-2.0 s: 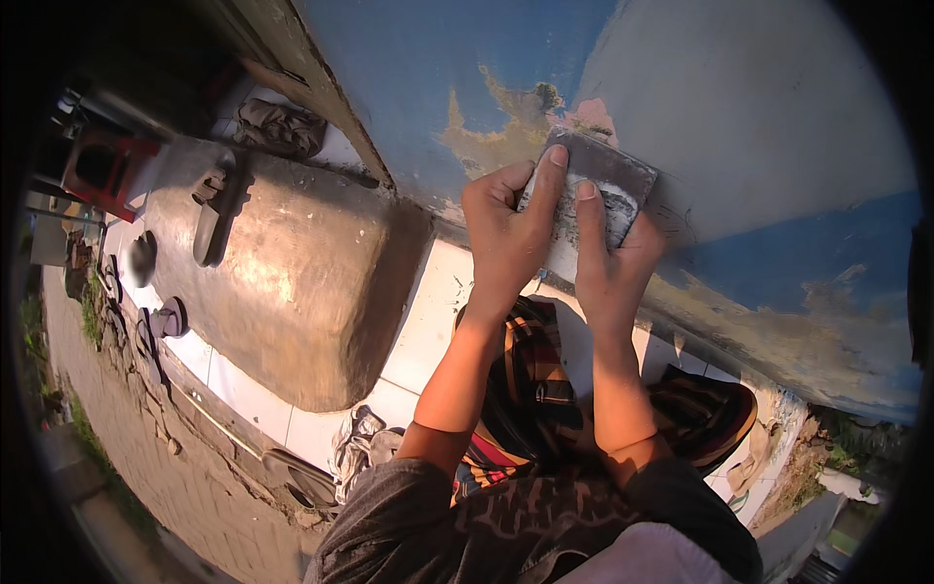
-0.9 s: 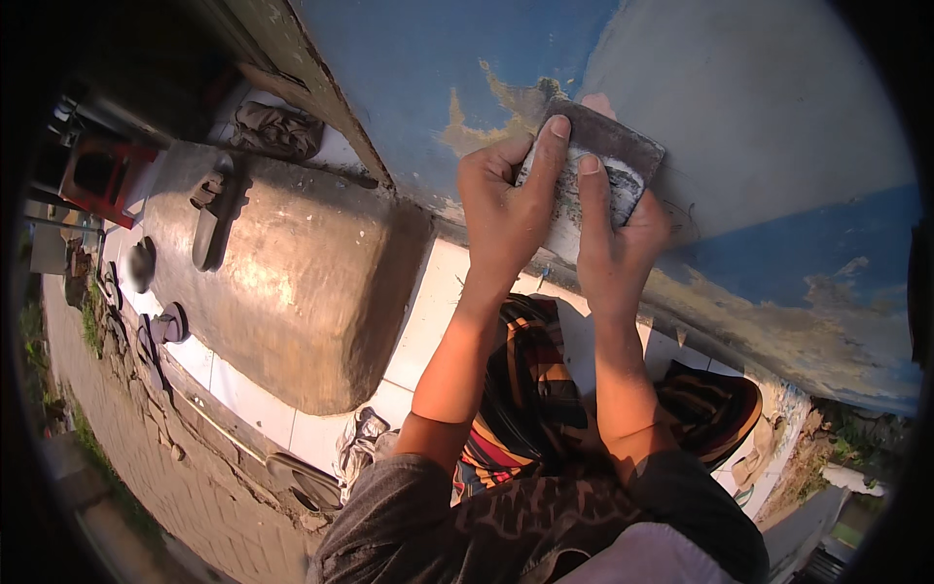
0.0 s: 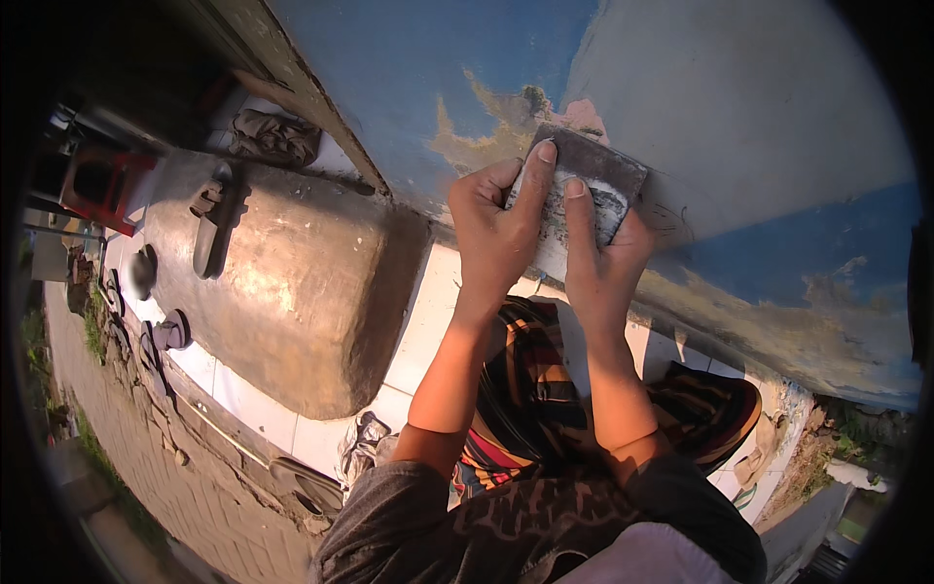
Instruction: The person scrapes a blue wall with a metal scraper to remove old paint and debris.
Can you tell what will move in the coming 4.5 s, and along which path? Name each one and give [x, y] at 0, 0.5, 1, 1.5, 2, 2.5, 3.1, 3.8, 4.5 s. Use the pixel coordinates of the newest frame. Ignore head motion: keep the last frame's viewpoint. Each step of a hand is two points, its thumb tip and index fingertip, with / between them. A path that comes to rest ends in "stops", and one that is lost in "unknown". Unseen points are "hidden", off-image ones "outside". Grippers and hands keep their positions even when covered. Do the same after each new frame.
flat metal scraper: [575, 191] [583, 182] [585, 173] [589, 169] [600, 166] [604, 168] [588, 186] stops
left hand: [546, 143]/[537, 200] [553, 137]/[547, 191] [557, 130]/[552, 189] [560, 131]/[550, 187] [569, 119]/[559, 181] [572, 118]/[567, 176] [555, 140]/[544, 201] [552, 132]/[542, 194] [557, 126]/[544, 192]
right hand: [576, 182]/[565, 181] [582, 174]/[571, 182] [585, 169]/[576, 170] [592, 173]/[578, 178] [601, 167]/[587, 172] [606, 158]/[594, 164] [585, 178]/[573, 181] [586, 172]/[571, 182] [593, 176]/[583, 181]

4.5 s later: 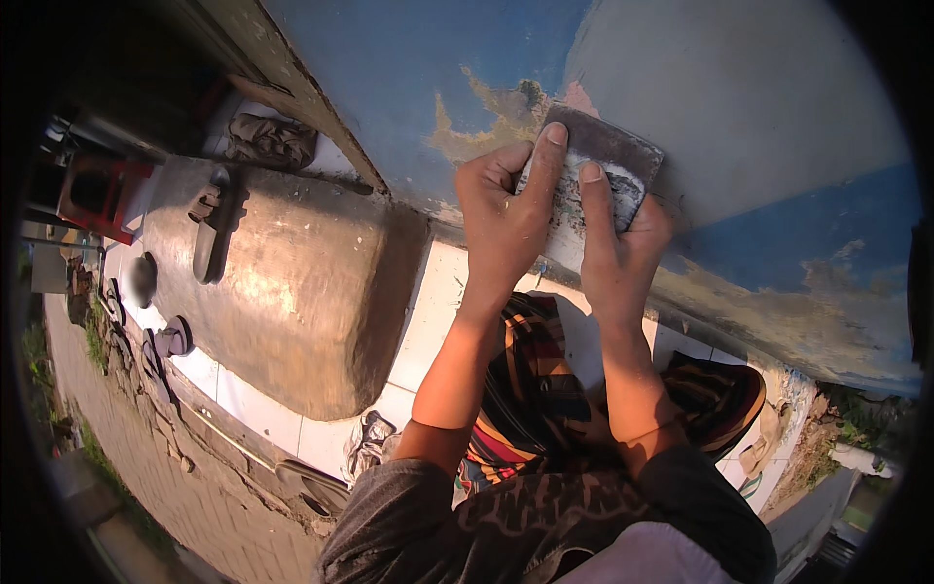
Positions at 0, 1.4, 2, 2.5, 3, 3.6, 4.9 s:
flat metal scraper: [588, 175] [588, 173] [589, 170] [590, 163] [590, 164] [581, 172] [580, 143]
left hand: [553, 119]/[542, 185] [554, 126]/[545, 188] [554, 121]/[543, 188] [557, 111]/[553, 175] [559, 119]/[546, 184] [547, 125]/[536, 191] [549, 93]/[541, 159]
right hand: [590, 167]/[580, 173] [585, 166]/[577, 181] [593, 157]/[580, 168] [595, 149]/[583, 152] [592, 158]/[575, 169] [581, 163]/[569, 180] [580, 144]/[569, 137]

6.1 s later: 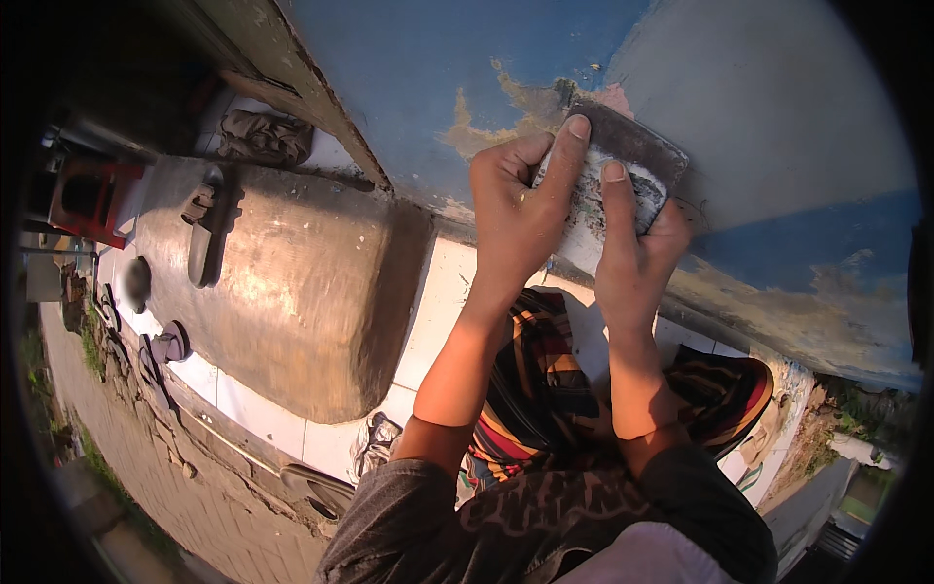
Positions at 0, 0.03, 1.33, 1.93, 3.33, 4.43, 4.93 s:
flat metal scraper: [610, 172] [607, 167] [614, 161] [619, 136] [660, 354] [562, 253] [580, 246]
left hand: [578, 116]/[564, 185] [579, 112]/[565, 181] [585, 110]/[571, 178] [582, 75]/[574, 149] [652, 290]/[646, 260] [560, 226]/[545, 241] [577, 221]/[565, 224]
right hand: [609, 165]/[596, 158] [611, 160]/[598, 155] [617, 153]/[603, 159] [626, 135]/[604, 140] [666, 360]/[660, 353] [569, 248]/[571, 234] [591, 239]/[591, 226]

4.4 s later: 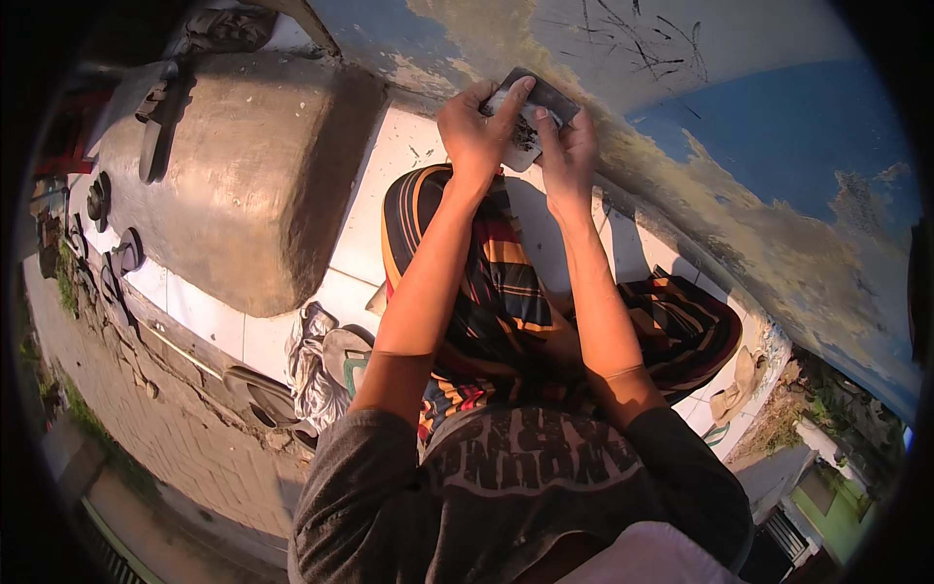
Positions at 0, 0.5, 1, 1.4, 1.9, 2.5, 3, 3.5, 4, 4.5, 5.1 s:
flat metal scraper: [528, 117] [550, 110] [565, 106] [562, 114] [568, 108] [569, 104] [571, 116] [581, 100] [583, 111] [585, 125] [586, 123]
left hand: [527, 83]/[509, 102] [548, 80]/[535, 85] [553, 76]/[551, 87] [548, 84]/[542, 93] [552, 78]/[541, 97] [555, 78]/[548, 89] [553, 87]/[548, 106] [563, 79]/[556, 101] [571, 77]/[566, 91] [570, 99]/[558, 124] [573, 98]/[559, 117]
right hand: [538, 112]/[542, 100] [564, 101]/[566, 91] [560, 103]/[572, 90] [557, 111]/[569, 94] [563, 107]/[575, 90] [564, 103]/[576, 86] [569, 107]/[574, 99] [577, 101]/[586, 89] [584, 97]/[590, 91] [585, 116]/[589, 108] [588, 114]/[589, 111]

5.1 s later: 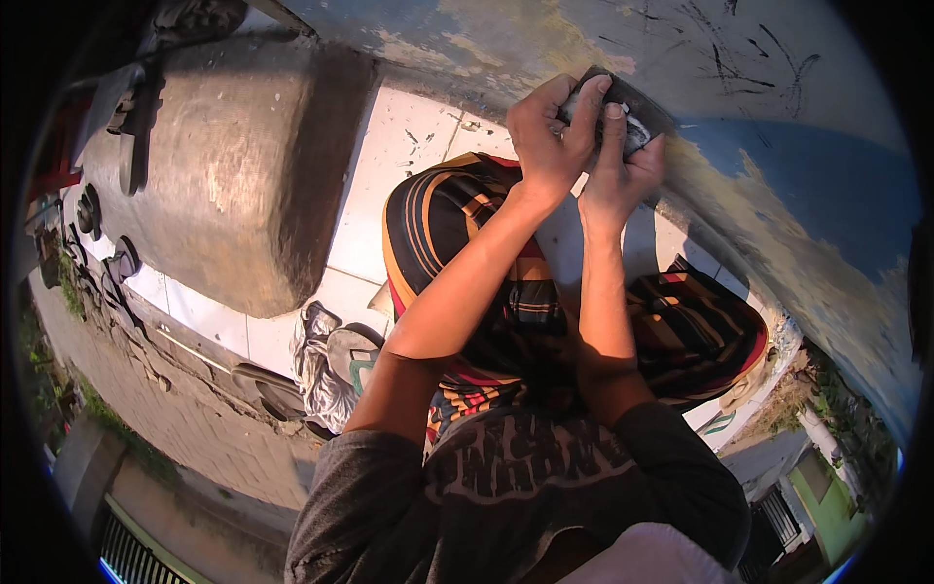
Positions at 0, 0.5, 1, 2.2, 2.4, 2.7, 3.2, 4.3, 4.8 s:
left hand: [601, 87]/[583, 107] [591, 95]/[583, 108] [593, 92]/[583, 108] [593, 89]/[582, 120] [581, 88]/[573, 127] [578, 84]/[570, 124] [584, 80]/[571, 123] [593, 67]/[579, 102] [589, 81]/[578, 115]

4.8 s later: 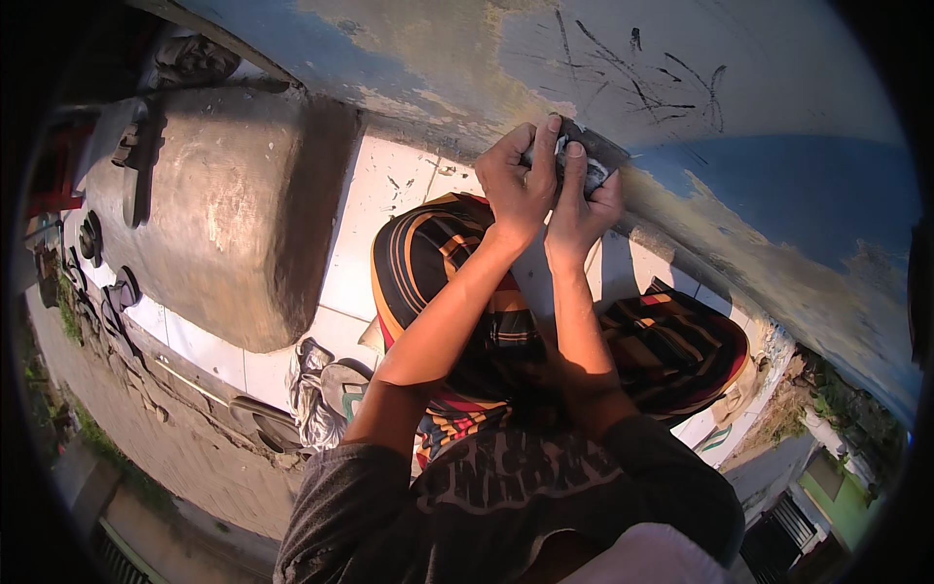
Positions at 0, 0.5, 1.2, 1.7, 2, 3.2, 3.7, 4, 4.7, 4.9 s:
flat metal scraper: [578, 155] [578, 141] [576, 157] [586, 154] [579, 158] [574, 274] [582, 276] [581, 274] [577, 272] [590, 260]
left hand: [549, 121]/[542, 153] [546, 127]/[538, 160] [551, 125]/[543, 158] [558, 118]/[548, 153] [552, 131]/[547, 163] [580, 113]/[579, 126] [571, 106]/[572, 112] [568, 92]/[570, 101] [518, 142]/[501, 145] [576, 157]/[557, 176]
right hand: [575, 146]/[574, 143] [567, 147]/[570, 143] [578, 148]/[577, 144] [581, 147]/[583, 142] [578, 149]/[582, 144] [574, 258]/[574, 257] [585, 262]/[585, 260] [587, 260]/[585, 256] [585, 258]/[586, 251] [595, 253]/[600, 237]

